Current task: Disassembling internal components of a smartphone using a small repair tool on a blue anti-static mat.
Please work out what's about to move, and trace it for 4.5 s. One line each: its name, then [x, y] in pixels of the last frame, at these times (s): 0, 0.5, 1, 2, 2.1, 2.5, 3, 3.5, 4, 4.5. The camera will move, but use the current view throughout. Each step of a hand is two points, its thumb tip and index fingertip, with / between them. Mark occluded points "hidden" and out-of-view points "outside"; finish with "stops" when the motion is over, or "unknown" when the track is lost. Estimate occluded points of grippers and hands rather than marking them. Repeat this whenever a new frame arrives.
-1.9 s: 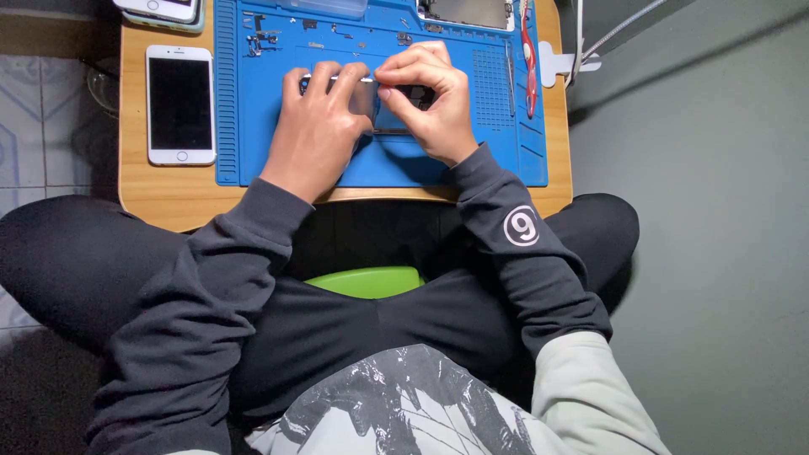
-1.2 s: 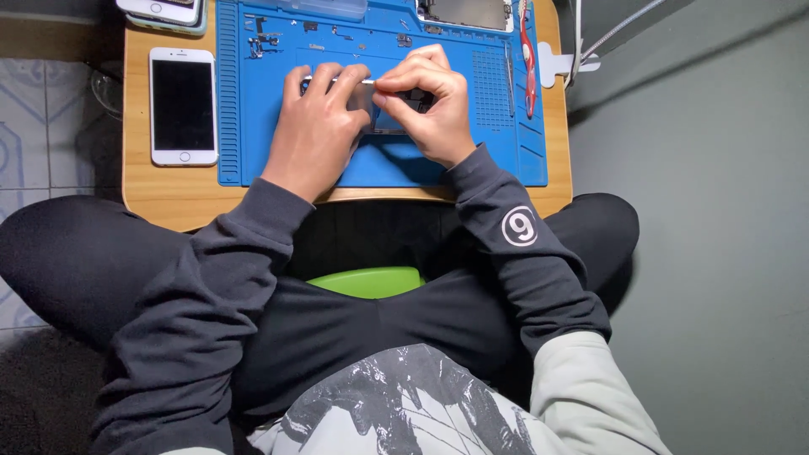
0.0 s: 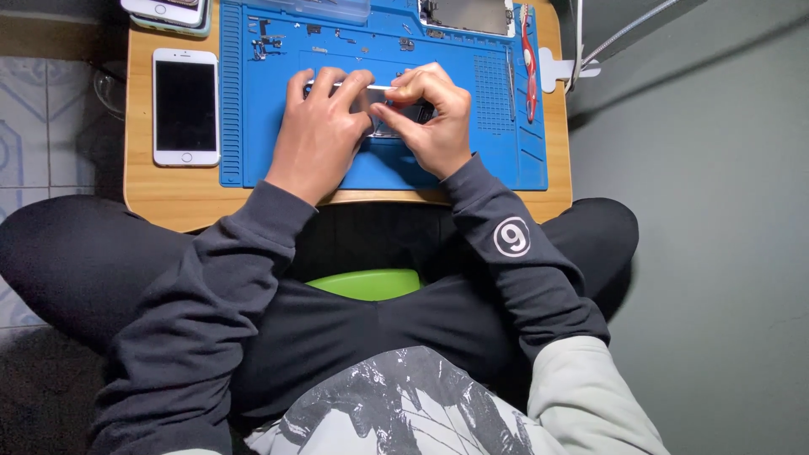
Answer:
small red screwdriver: [391, 101] [385, 100] [387, 97] outside stops
left hand: [366, 113]/[358, 127] [364, 114]/[358, 129] [366, 117]/[358, 135] [361, 134]/[366, 137] [363, 134]/[366, 136] [365, 139]/[366, 140] [369, 147]/[369, 144] [366, 149]/[369, 143] [364, 149]/[367, 144] [361, 148]/[357, 146]
right hand: [372, 104]/[391, 100] [371, 95]/[394, 104] [368, 102]/[395, 104] outside outside outside [408, 117]/[412, 121] [410, 108]/[417, 104] [386, 142]/[391, 140] [386, 139]/[391, 136]

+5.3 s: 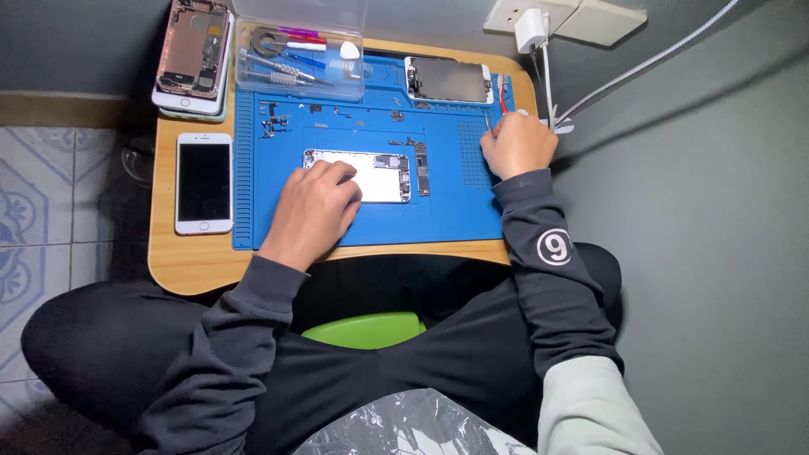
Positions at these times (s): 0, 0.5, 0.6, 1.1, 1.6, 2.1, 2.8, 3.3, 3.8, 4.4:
metal tweezers: [489, 126] [450, 109] [436, 103] stops
right hand: [490, 134]/[497, 139] [447, 111]/[453, 105] [434, 107]/[440, 103] [424, 103]/[428, 101] stops

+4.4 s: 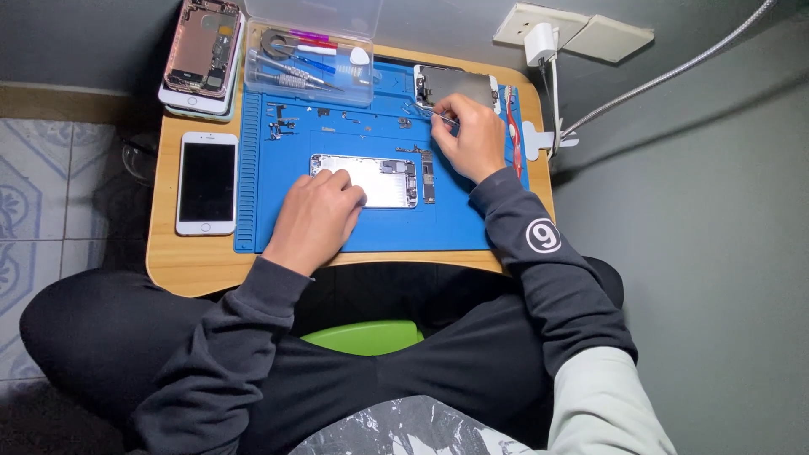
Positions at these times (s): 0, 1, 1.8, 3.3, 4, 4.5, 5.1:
metal tweezers: [441, 116] [399, 189] [489, 165] [385, 204] stops
left hand: [354, 209]/[356, 203] [351, 210]/[346, 200] [360, 201]/[358, 201] [351, 197]/[351, 198] [344, 203]/[346, 184] [347, 204]/[352, 174] [341, 197]/[353, 182]
right hand: [435, 118]/[437, 116] [405, 191]/[407, 189] [494, 172]/[499, 174] [391, 207]/[391, 202] stops

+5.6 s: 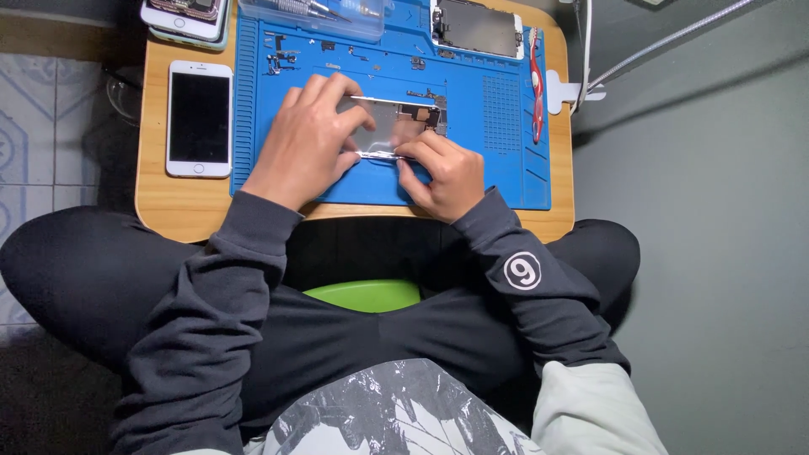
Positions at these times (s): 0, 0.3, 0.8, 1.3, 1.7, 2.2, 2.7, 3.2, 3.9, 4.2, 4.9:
metal tweezers: [396, 157] [396, 156] [396, 157] [402, 153] [395, 148] [394, 151] [394, 151] [395, 150] [395, 149] [452, 110] [476, 4]
left hand: [350, 149]/[364, 127] [351, 151]/[364, 130] [349, 147]/[363, 130] [348, 140]/[359, 132] [356, 139]/[347, 138] [355, 137]/[345, 141] [352, 132]/[346, 148] [353, 131]/[349, 145] [353, 126]/[352, 135] [353, 126]/[352, 137] [349, 126]/[356, 128]
right hand: [399, 158]/[398, 156] [401, 157]/[398, 156] [402, 156]/[399, 156] [408, 152]/[407, 151] [400, 152]/[397, 147] [401, 152]/[396, 150] [401, 153]/[397, 150] [401, 153]/[397, 150] [403, 152]/[400, 149] [460, 121]/[459, 104] [449, 23]/[449, 18]

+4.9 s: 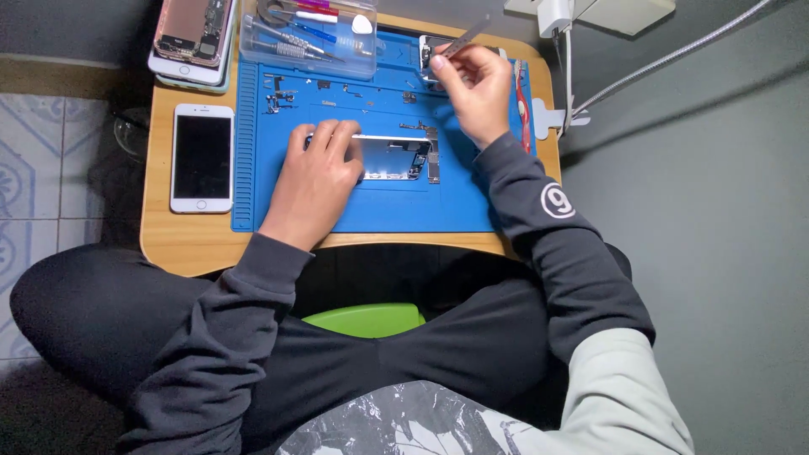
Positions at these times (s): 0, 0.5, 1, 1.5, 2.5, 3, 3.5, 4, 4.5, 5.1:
metal tweezers: [460, 43] [435, 65] [434, 65] [434, 67] [457, 74] [426, 180] [399, 184] [400, 185] [399, 185] [414, 160]
left hand: [343, 157]/[350, 159] [342, 158]/[349, 162] [341, 158]/[350, 160] [341, 157]/[350, 160] [340, 155]/[347, 162] [349, 164]/[349, 169] stops
right hand: [435, 60]/[436, 56] [415, 66]/[413, 75] [413, 68]/[411, 77] [414, 69]/[411, 78] [433, 74]/[429, 74] [403, 173]/[404, 171] [386, 181]/[380, 180] [385, 182]/[377, 181] [386, 182]/[380, 181] [410, 162]/[406, 155]

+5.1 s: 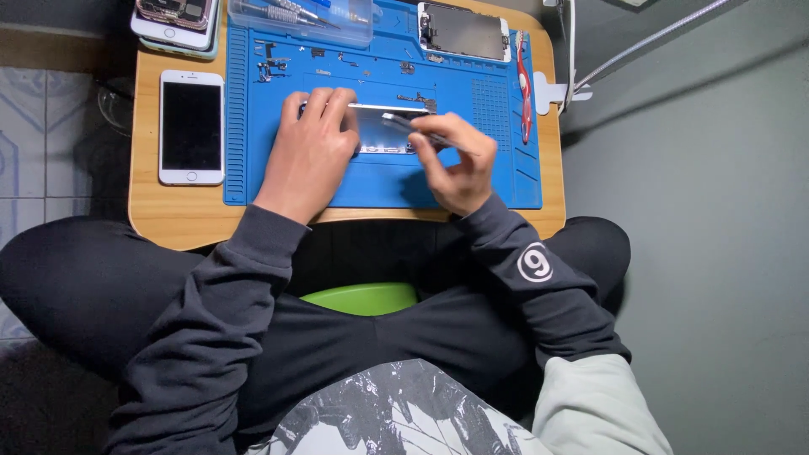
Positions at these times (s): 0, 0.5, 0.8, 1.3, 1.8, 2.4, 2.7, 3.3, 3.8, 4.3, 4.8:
metal tweezers: [415, 129] [505, 77] [506, 91] [506, 84] hidden hidden hidden [505, 104] stops
small blue screwdriver: outside outside outside outside outside outside outside outside outside [421, 87] [390, 148]
left hand: [350, 140]/[347, 143] [339, 132]/[342, 141] [336, 133]/[342, 135] [338, 134]/[341, 139] [341, 132]/[342, 137] [343, 132]/[342, 140] [343, 129]/[343, 138] [344, 120]/[342, 143] [342, 131]/[345, 142] [342, 128]/[343, 128] [350, 131]/[349, 133]
right hand: [411, 133]/[407, 125] [512, 82]/[507, 78] [511, 95]/[511, 86] [508, 87]/[506, 80] [505, 86]/[506, 77] [506, 90]/[509, 79] [484, 54]/[486, 54] outside outside [410, 89]/[420, 73] [384, 148]/[392, 125]

